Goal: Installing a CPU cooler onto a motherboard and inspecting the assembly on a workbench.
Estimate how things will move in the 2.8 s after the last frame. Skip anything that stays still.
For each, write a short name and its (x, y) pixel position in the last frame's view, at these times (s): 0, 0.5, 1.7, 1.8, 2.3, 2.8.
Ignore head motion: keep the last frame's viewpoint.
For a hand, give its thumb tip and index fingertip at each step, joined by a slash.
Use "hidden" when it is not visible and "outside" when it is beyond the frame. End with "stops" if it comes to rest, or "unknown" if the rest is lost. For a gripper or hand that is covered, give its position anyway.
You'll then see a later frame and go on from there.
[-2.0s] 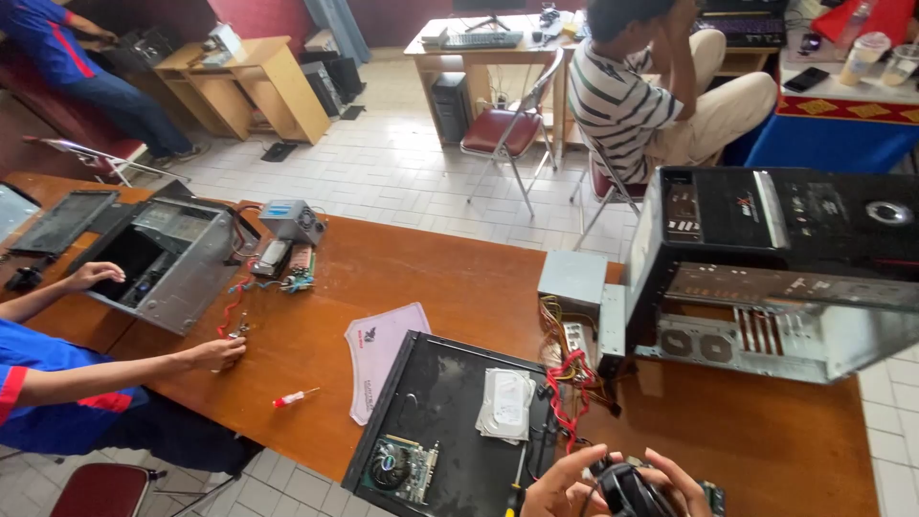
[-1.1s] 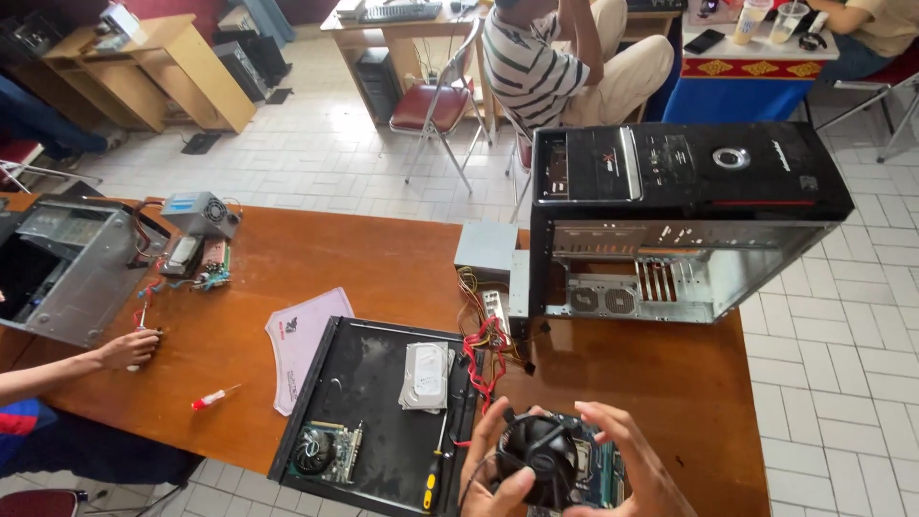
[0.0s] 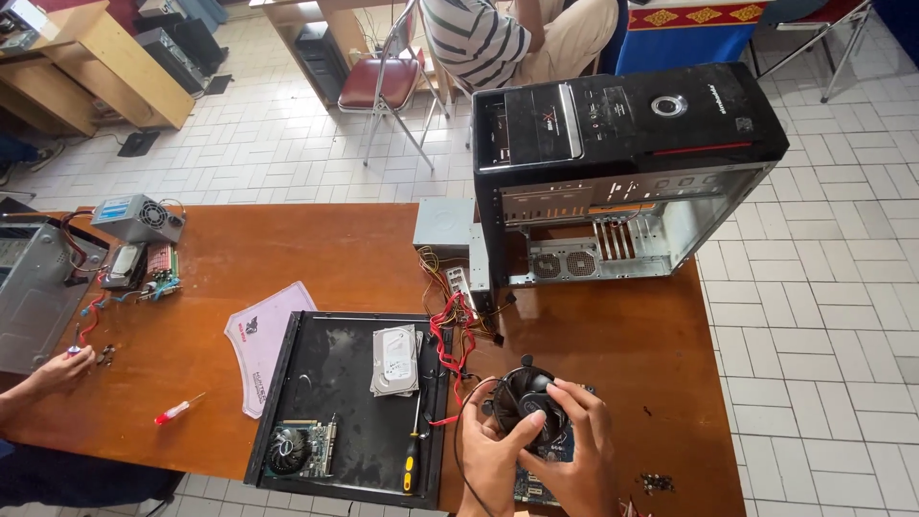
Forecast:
black CPU cooler fan: (527, 406) (513, 427) (511, 413) (494, 407) (519, 420) (526, 435)
left hand: (538, 412)/(495, 382) (522, 442)/(481, 371) (510, 411)/(463, 366) (491, 403)/(448, 369) (516, 419)/(481, 393) (526, 432)/(487, 397)
right hand: (519, 437)/(551, 390) (511, 475)/(527, 388) (564, 442)/(563, 411) (580, 446)/(575, 422) (599, 474)/(604, 425) (586, 485)/(602, 408)

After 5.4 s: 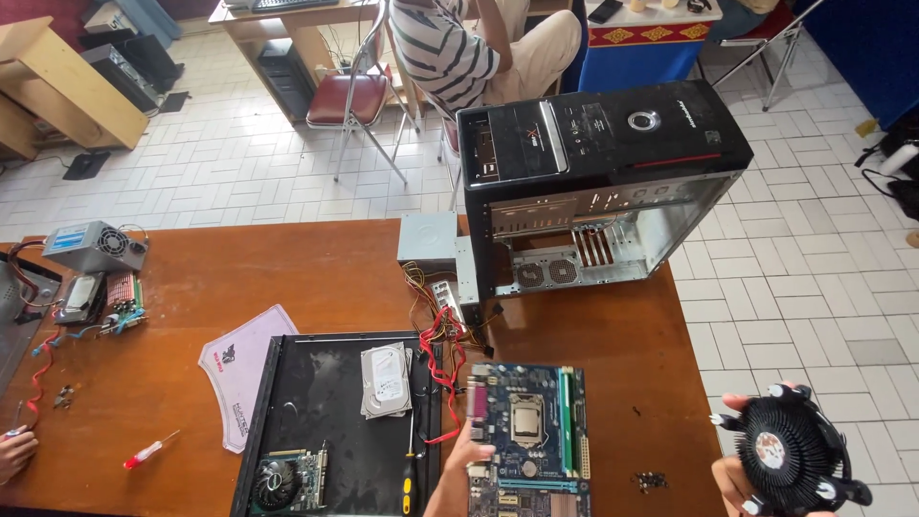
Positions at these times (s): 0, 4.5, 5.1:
black CPU cooler fan: (787, 452) (824, 431) (680, 438)
blue motherboard: (528, 442) (529, 421) (510, 430)
left hand: (483, 456)/(496, 439) (441, 453)/(455, 459) (425, 446)/(440, 463)
right hand: outside/(772, 452) (836, 407)/(796, 410) (703, 460)/(641, 356)

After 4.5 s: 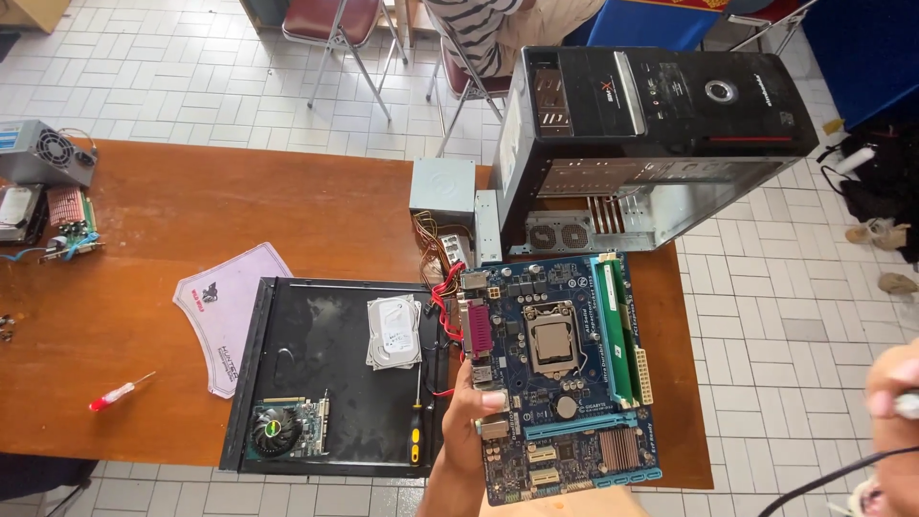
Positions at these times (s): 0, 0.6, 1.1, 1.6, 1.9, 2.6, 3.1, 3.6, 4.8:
black CPU cooler fan: (908, 405) (853, 412) (627, 494) (568, 516) outside (647, 488) (796, 475) (718, 414) (603, 412)
blue motherboard: (560, 376) (550, 385) (538, 373) (526, 381) (521, 376) (521, 401) (524, 410) (523, 391) (520, 415)
left hand: (477, 403)/(490, 409) (469, 396)/(489, 414) (477, 390)/(485, 393) (469, 412)/(474, 425) (447, 411)/(464, 424) (435, 415)/(449, 432) (443, 419)/(460, 429) (443, 398)/(458, 406) (458, 405)/(469, 416)
right hand: outside/(885, 385) (918, 438)/(781, 328) (604, 513)/(596, 418) outside/(557, 462) (568, 512)/(559, 463) (641, 452)/(601, 420) outside/(740, 385) (807, 466)/(680, 356) (575, 468)/(656, 360)

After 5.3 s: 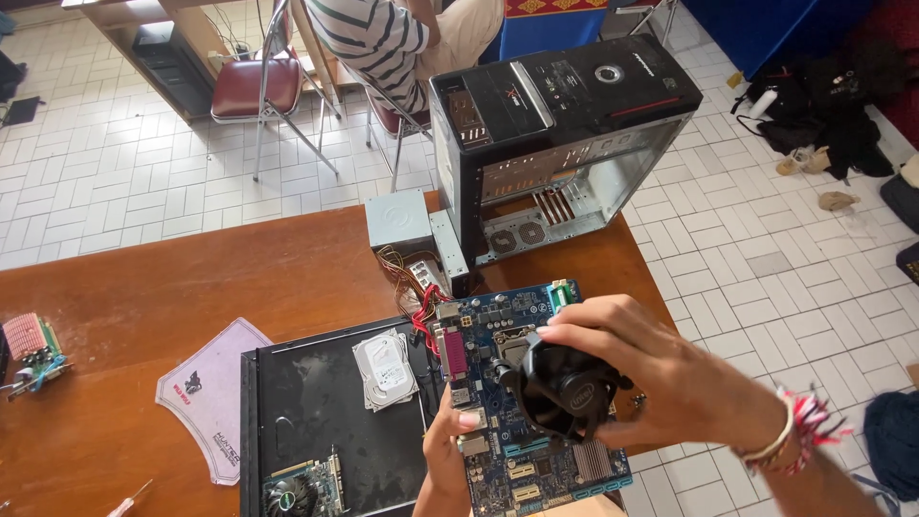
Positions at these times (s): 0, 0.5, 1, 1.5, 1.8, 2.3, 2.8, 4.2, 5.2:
black CPU cooler fan: (564, 383) (612, 338) (550, 378) (552, 380) (534, 363) (548, 364) (541, 373) (590, 384) (605, 392)
blue motherboard: (520, 416) (535, 412) (549, 419) (551, 420) (541, 410) (548, 400) (541, 390) (584, 359) (589, 368)
left hand: (455, 415)/(474, 428) (461, 418)/(474, 420) (470, 416)/(491, 428) (473, 414)/(499, 409) (458, 419)/(473, 426) (480, 415)/(493, 421) (520, 387)/(488, 339) (597, 422)/(502, 350) (595, 423)/(515, 359)
right hand: (582, 423)/(554, 331) (650, 372)/(571, 306) (600, 385)/(505, 370) (592, 381)/(505, 383) (599, 400)/(524, 287) (600, 378)/(594, 323) (571, 394)/(591, 348) (660, 369)/(644, 317) (654, 372)/(687, 378)

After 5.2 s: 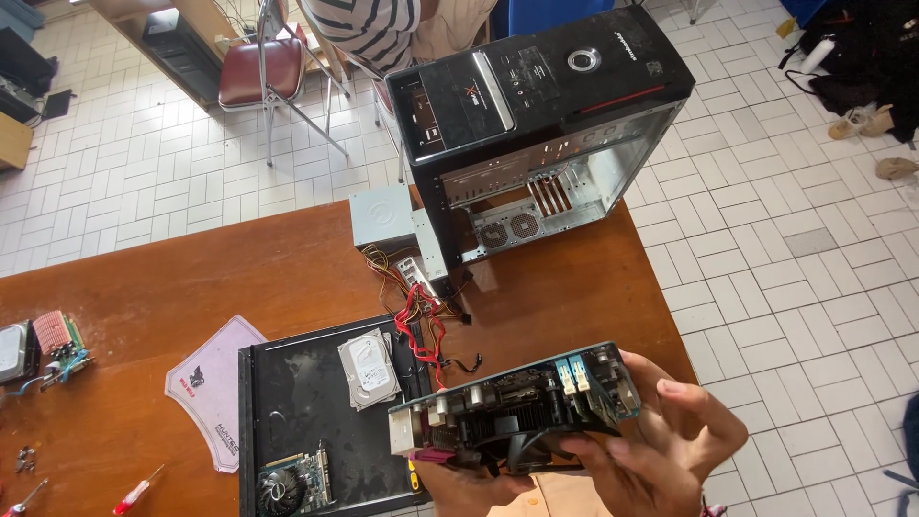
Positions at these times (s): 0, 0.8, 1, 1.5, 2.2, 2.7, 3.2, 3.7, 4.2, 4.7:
black CPU cooler fan: (531, 438) (519, 423) (526, 420) (518, 428) (527, 426) (533, 408) (529, 403) (536, 410) stops
blue motherboard: (517, 411) (500, 404) (509, 403) (505, 407) (521, 400) (524, 392) (531, 414) (542, 424) stops
left hand: (527, 464)/(462, 385) (546, 458)/(455, 414) (550, 453)/(455, 422) (547, 462)/(451, 422) (533, 455)/(450, 439) (535, 437)/(473, 381) (484, 395)/(454, 376) (466, 392)/(467, 407) (470, 391)/(467, 386) (479, 394)/(472, 388)
right hand: (571, 429)/(594, 447) (570, 405)/(571, 370) (566, 408)/(563, 361) (565, 403)/(564, 378) (571, 425)/(587, 358) (562, 375)/(571, 347) (573, 367)/(581, 304) (573, 360)/(562, 351) (582, 377)/(560, 381) (588, 339)/(578, 363)

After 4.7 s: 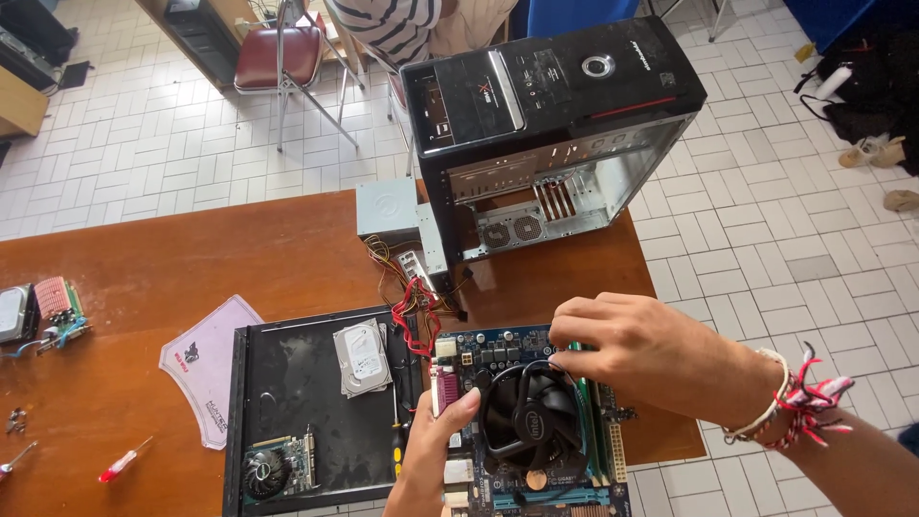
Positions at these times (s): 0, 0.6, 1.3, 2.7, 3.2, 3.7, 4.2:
black CPU cooler fan: (530, 415) (533, 420) (537, 416) (549, 436) (548, 436) (528, 433) (539, 421)
left hand: (472, 391)/(466, 386) (476, 396)/(468, 397) (517, 421)/(512, 390) (529, 412)/(522, 372) (530, 408)/(518, 387) (519, 403)/(503, 374) (524, 415)/(509, 379)
right hand: (585, 344)/(574, 367) (569, 373)/(581, 367) (605, 367)/(592, 338) (524, 393)/(530, 347) (532, 391)/(525, 391) (502, 390)/(522, 385) (522, 400)/(521, 339)

